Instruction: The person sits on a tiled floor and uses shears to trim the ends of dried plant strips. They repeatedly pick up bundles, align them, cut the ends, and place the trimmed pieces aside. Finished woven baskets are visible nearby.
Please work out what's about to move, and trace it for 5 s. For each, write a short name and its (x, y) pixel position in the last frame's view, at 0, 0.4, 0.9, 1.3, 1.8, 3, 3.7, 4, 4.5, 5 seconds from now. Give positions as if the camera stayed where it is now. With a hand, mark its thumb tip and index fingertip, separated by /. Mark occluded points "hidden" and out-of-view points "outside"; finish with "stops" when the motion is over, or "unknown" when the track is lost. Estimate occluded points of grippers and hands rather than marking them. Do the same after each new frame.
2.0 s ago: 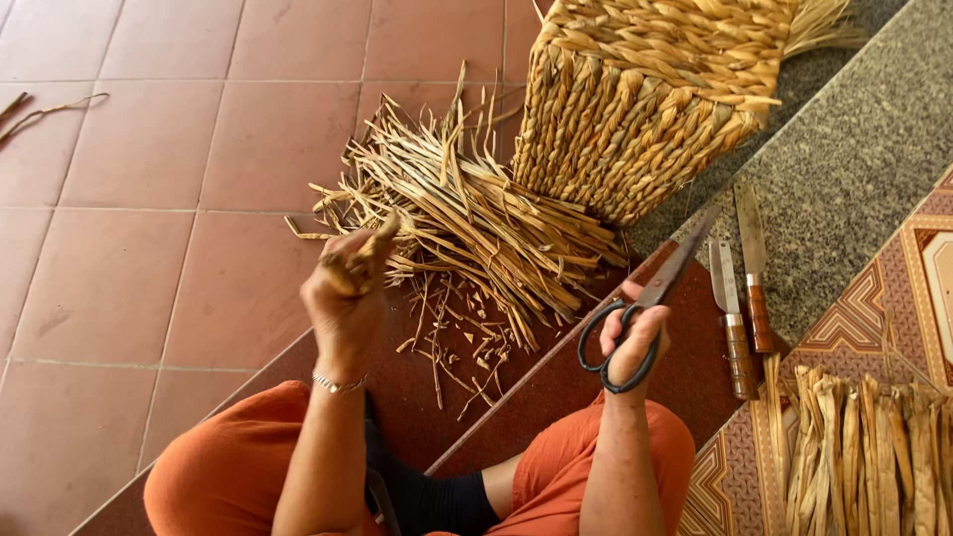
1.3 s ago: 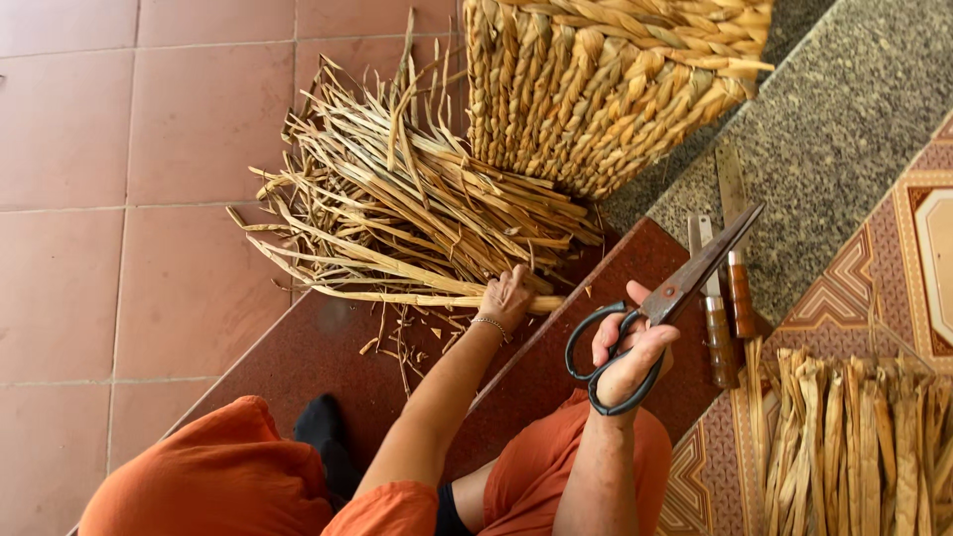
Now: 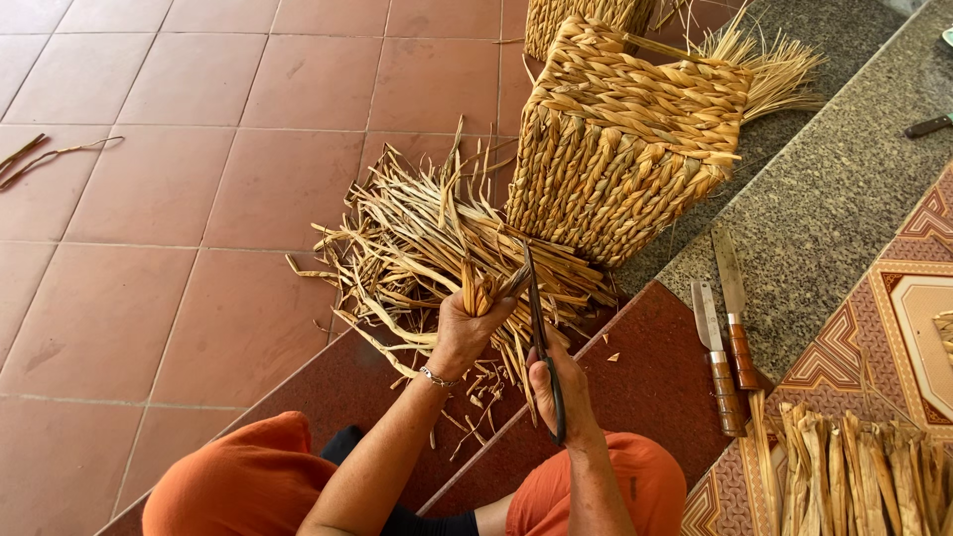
black-handled shears: (542, 342) (542, 343) (633, 330) (658, 330) (597, 325) (604, 346) (666, 399) outside stops
bundle of dried plant strips: (471, 293) (480, 294) (394, 326) (443, 358) (464, 308) (441, 274) (327, 193) (391, 207) (289, 237) (535, 299)
left hand: (513, 302)/(512, 301) (516, 310)/(518, 306) (431, 308)/(412, 291) (504, 390)/(533, 376) (502, 315)/(500, 320) (483, 277)/(488, 280) (358, 135)/(363, 142) (466, 158)/(465, 124) (113, 98)/(131, 90) (391, 278)/(361, 204)
right hand: (538, 363)/(535, 322) (539, 357)/(527, 343) (654, 350)/(615, 325) (688, 362)/(643, 328) (602, 354)/(577, 319) (575, 327)/(595, 344) (655, 394)/(671, 351) (559, 363)/(597, 271) (468, 347)/(475, 324) (488, 293)/(501, 295)

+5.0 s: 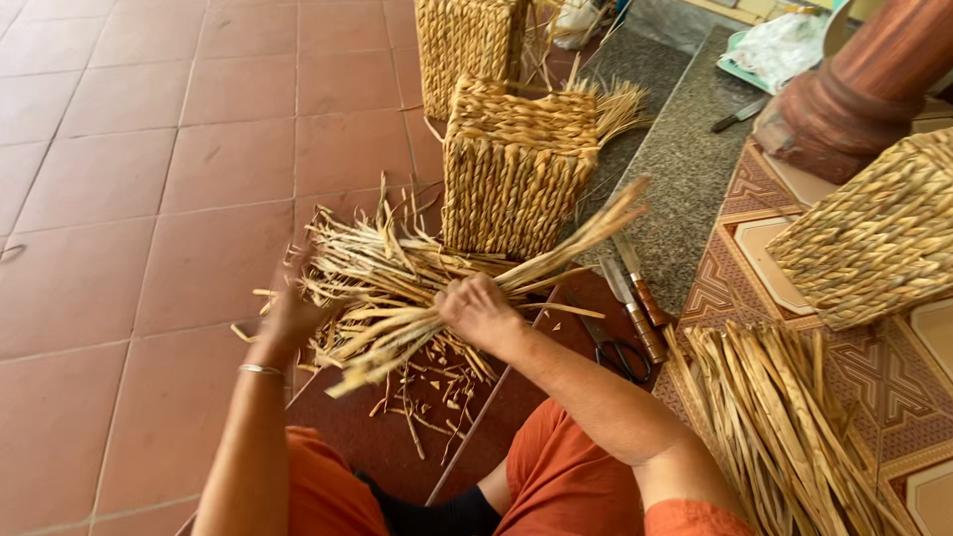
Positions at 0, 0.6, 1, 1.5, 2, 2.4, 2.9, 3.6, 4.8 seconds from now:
black-handled shears: (606, 344) (606, 344) (605, 342) (594, 331) (602, 339) (601, 345) (616, 322) (543, 324) (600, 309)
bundle of dried plant strips: (484, 293) (430, 293) (440, 285) (442, 287) (456, 301) (448, 297) (440, 286) (434, 305) (422, 320)
left hand: (358, 300)/(319, 242) (447, 304)/(449, 295) (446, 286)/(454, 301) (462, 308)/(451, 286) (466, 320)/(453, 294) (442, 299)/(448, 297) (428, 294)/(436, 294) (439, 317)/(430, 292) (427, 336)/(419, 307)
right hand: (444, 297)/(456, 296) (499, 277)/(496, 257) (609, 359)/(635, 331) (583, 330)/(598, 318) (492, 339)/(495, 315) (603, 373)/(617, 343) (598, 324)/(609, 308) (573, 329)/(525, 317) (606, 321)/(578, 310)

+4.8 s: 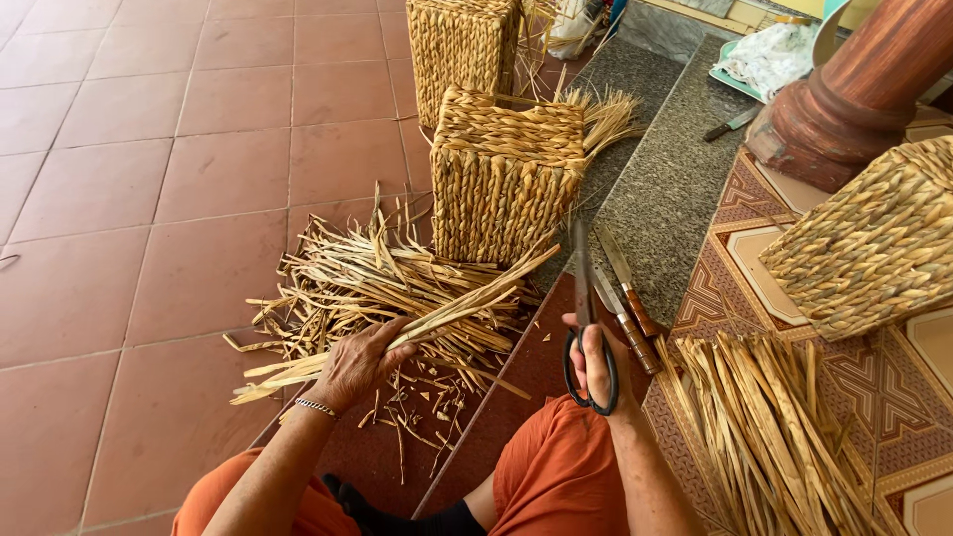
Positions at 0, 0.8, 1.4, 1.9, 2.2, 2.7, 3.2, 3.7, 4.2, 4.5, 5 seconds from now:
black-handled shears: (585, 320) (546, 349) (520, 378) (529, 372) (516, 375) (524, 374) (522, 357) (619, 364) (615, 374) stops
bundle of dried plant strips: (410, 331) (398, 331) (367, 304) (362, 297) (367, 299) (363, 298) (371, 306) (318, 303) (335, 323) (419, 357) (593, 376)
left hand: (414, 347)/(407, 318) (416, 342)/(404, 320) (382, 312)/(387, 307) (377, 311)/(380, 314) (381, 314)/(383, 326) (376, 312)/(384, 325) (385, 318)/(389, 329) (352, 307)/(360, 306) (380, 321)/(388, 339) (458, 363)/(462, 356) (474, 386)/(467, 338)
right hand: (593, 332)/(567, 321) (552, 377)/(531, 343) (531, 402)/(512, 366) (540, 394)/(513, 356) (521, 399)/(507, 358) (529, 396)/(513, 359) (526, 374)/(506, 356) (608, 375)/(621, 345) (540, 370)/(552, 347) (413, 427)/(431, 373) (636, 378)/(644, 364)

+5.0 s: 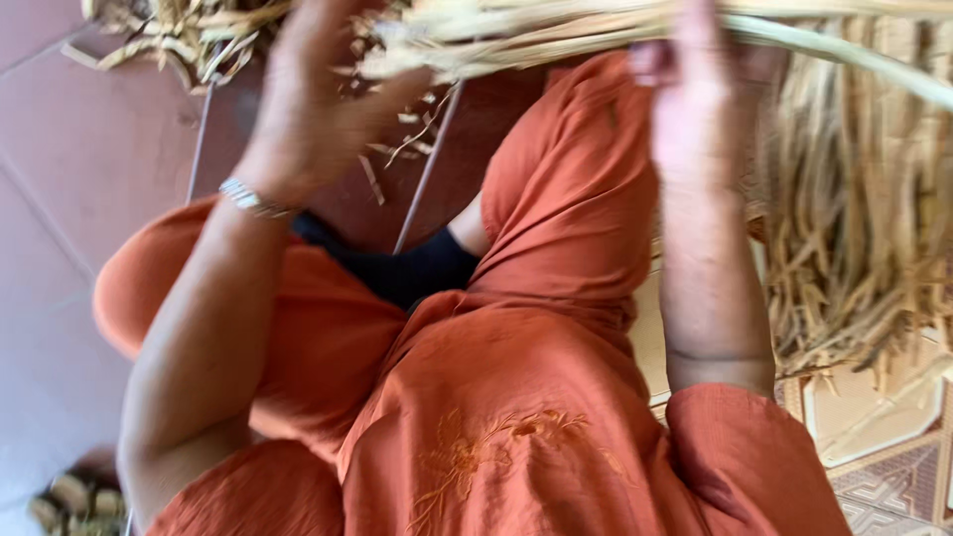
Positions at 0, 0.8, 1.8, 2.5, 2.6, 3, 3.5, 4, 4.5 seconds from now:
bundle of dried plant strips: (625, 22) (883, 142) hidden hidden hidden hidden hidden hidden hidden
bundle of dried plant strips: hidden hidden outside outside (362, 4) outside outside outside outside
left hand: (424, 82)/outside (353, 80)/(361, 51) outside outside outside outside (407, 47)/outside outside (371, 8)/outside
right hand: (707, 13)/outside outside/(927, 175) (438, 18)/outside (417, 61)/(421, 23) (416, 56)/(413, 26) outside outside outside outside

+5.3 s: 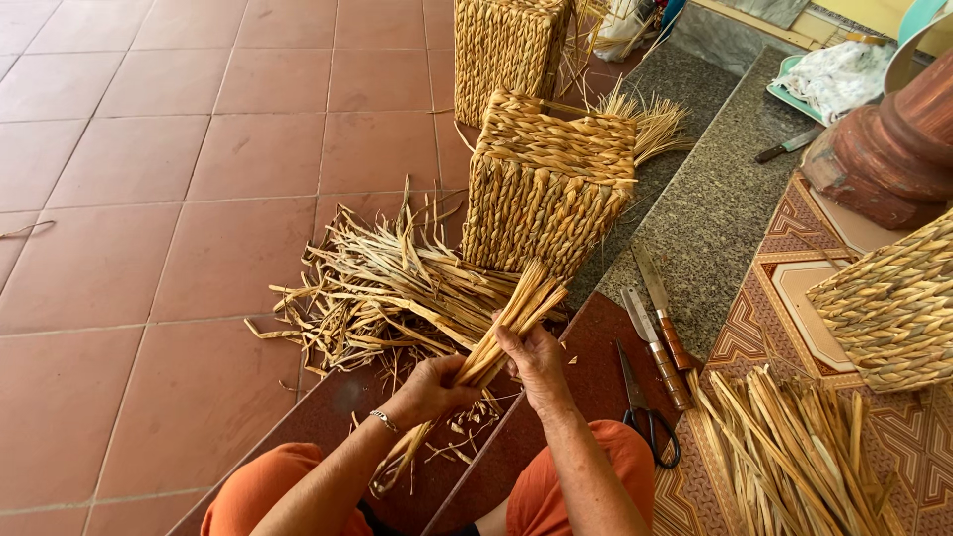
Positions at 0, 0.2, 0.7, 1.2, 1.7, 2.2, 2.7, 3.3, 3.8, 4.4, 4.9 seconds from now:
black-handled shears: (637, 405) (637, 405) (637, 405) (637, 403) (615, 367) (517, 362) (516, 365) (507, 375) (513, 367) (531, 367) (499, 373)
bundle of dried plant strips: (479, 365) (477, 370) (428, 357) (422, 337) (429, 343) (427, 344) (429, 350) (424, 349) (432, 355) (433, 356) (435, 364)
left hand: (479, 397)/(479, 380) (479, 411)/(473, 388) (453, 354)/(460, 354) (446, 321)/(451, 334) (453, 323)/(461, 327) (453, 331)/(457, 334) (459, 342)/(463, 347) (456, 335)/(459, 329) (469, 350)/(465, 349) (465, 340)/(462, 329) (462, 337)/(464, 335)
right hand: (503, 335)/(500, 327) (496, 345)/(493, 344) (577, 366)/(582, 354) (622, 428)/(650, 404) (617, 385)/(599, 365) (527, 375)/(508, 344) (519, 375)/(500, 353) (520, 389)/(498, 354) (517, 380)/(504, 342) (530, 380)/(505, 357) (500, 383)/(490, 350)

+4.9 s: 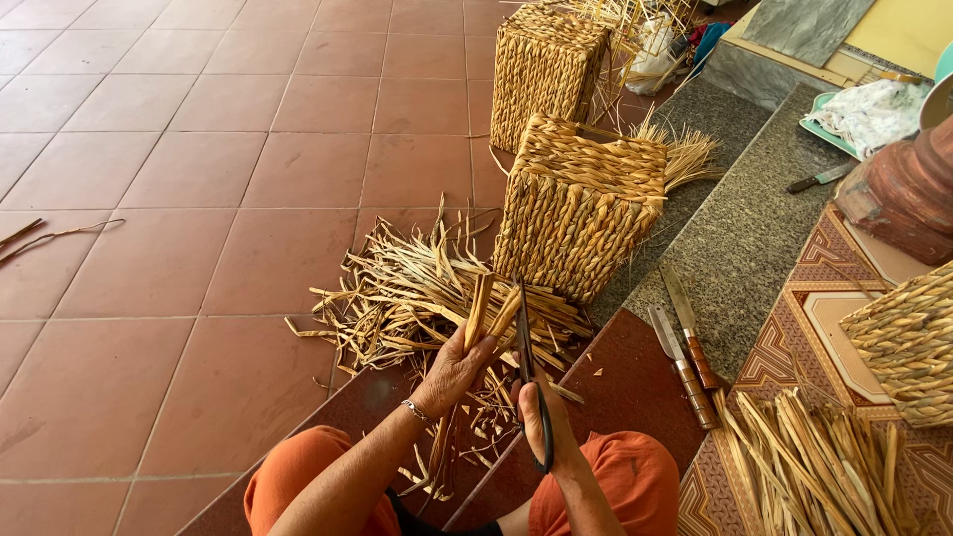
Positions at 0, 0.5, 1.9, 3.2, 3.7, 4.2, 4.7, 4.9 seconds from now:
right hand: (527, 385)/(517, 356) (534, 378)/(517, 371) (541, 392)/(526, 375) (534, 382)/(526, 365) (538, 385)/(527, 355) (541, 386)/(516, 384) (540, 386)/(523, 365) (536, 385)/(519, 381)

